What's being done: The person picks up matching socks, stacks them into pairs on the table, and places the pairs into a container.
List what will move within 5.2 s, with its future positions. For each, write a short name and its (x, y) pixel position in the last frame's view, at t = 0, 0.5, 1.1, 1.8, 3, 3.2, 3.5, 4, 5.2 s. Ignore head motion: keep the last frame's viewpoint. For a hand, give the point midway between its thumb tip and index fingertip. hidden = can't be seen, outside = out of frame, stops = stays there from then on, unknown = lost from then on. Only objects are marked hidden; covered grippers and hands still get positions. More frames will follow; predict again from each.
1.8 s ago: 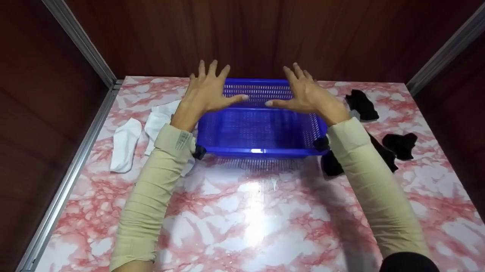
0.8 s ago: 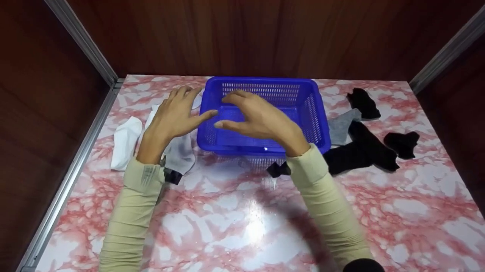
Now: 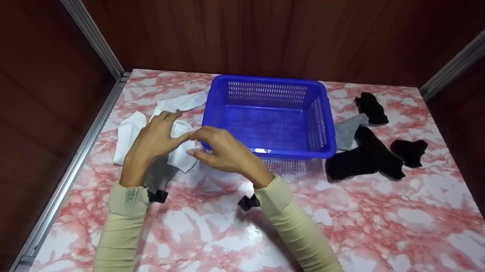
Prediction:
gray ankle sock: (159, 174) (159, 174) (156, 179) (154, 173) (186, 180) (192, 181) (204, 187) (247, 186) (263, 190)
left hand: (191, 121) (169, 145) (161, 171) (163, 164) (183, 177) (190, 175) (199, 185) (222, 181) (242, 182)
right hand: (192, 144) (180, 170) (174, 175) (174, 162) (202, 176) (206, 172) (229, 174) (277, 176) (296, 192)

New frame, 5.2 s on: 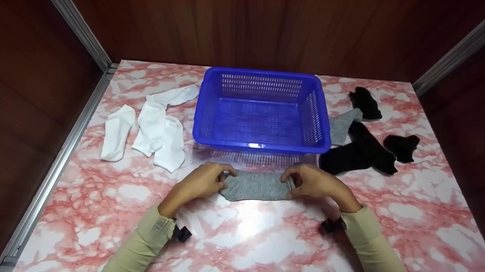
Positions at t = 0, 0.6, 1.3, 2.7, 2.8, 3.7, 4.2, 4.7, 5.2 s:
gray ankle sock: (343, 125) (343, 125) (343, 125) (343, 125) (343, 125) (339, 128) (336, 125) (337, 119) (343, 108)
left hand: (235, 178) (233, 178) (232, 174) (231, 115) (229, 110) (219, 93) (212, 94) stops
right hand: (289, 188) (290, 184) (293, 182) (342, 118) (343, 115) (344, 115) (342, 117) (348, 108) (358, 97)

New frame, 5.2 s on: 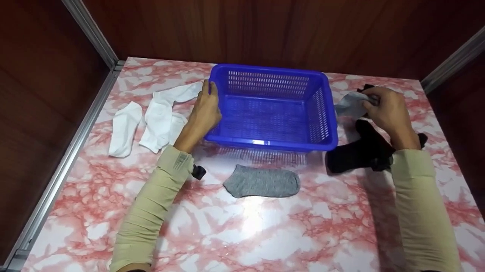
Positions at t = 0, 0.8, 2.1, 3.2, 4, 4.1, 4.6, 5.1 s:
gray ankle sock: (352, 105) (342, 107) (263, 186) (270, 186) (266, 184) (266, 184) (268, 181) (268, 179)
left hand: (218, 91) (219, 90) (265, 181) (263, 187) (254, 174) (254, 181) (254, 189) (249, 181)
right hand: (366, 94) (355, 99) (276, 181) (293, 179) (298, 182) (298, 181) (297, 179) (298, 175)

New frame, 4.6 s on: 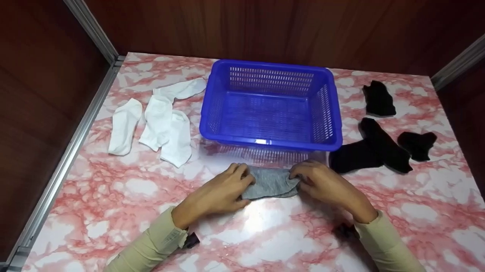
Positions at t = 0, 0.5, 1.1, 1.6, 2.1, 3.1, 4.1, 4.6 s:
gray ankle sock: (277, 195) (277, 195) (277, 195) (277, 195) (264, 190) (264, 187) (262, 173) (274, 145)
gray ankle sock: (269, 182) (269, 180) (263, 176) (264, 182) (264, 182) (265, 181) (265, 168) (273, 145)
left hand: (255, 189) (249, 181) (244, 166) (241, 172) (243, 168) (245, 168) (241, 154) (253, 129)
right hand: (299, 179) (300, 175) (298, 175) (300, 178) (301, 177) (300, 176) (305, 165) (314, 141)

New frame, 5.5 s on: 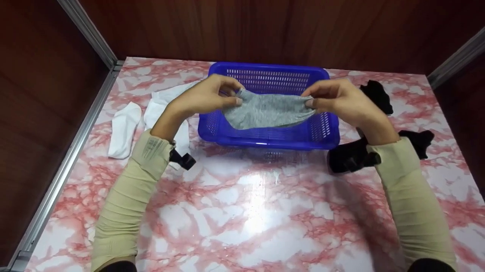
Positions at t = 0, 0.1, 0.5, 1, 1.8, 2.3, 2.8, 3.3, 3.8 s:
gray ankle sock: (268, 115) (268, 113) (267, 109) (265, 110) (264, 117) (263, 122) stops
gray ankle sock: (268, 110) (268, 108) (267, 105) (265, 105) (264, 113) (263, 118) stops
left hand: (247, 98) (247, 96) (249, 96) (242, 96) (245, 102) (244, 109) (243, 111) (244, 107) (245, 84)
right hand: (307, 99) (307, 97) (299, 92) (295, 94) (292, 108) (292, 113) (293, 113) (291, 104) (307, 86)

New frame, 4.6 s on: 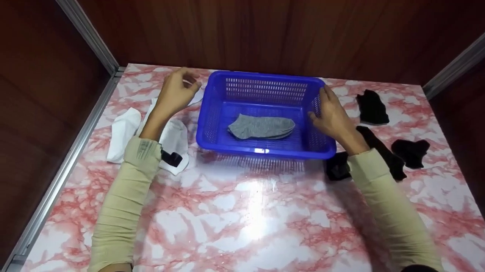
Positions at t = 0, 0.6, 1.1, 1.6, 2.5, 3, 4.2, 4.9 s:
white ankle sock: (152, 121) (153, 140) (156, 134) (156, 133) (149, 129) (155, 126) (222, 168) (235, 193)
left hand: (202, 78) (168, 106) (164, 120) (160, 118) (148, 110) (154, 109) (223, 150) (224, 183)
right hand: (320, 97) (323, 100) (323, 100) (322, 99) (319, 98) (320, 99) (319, 97) (281, 158)

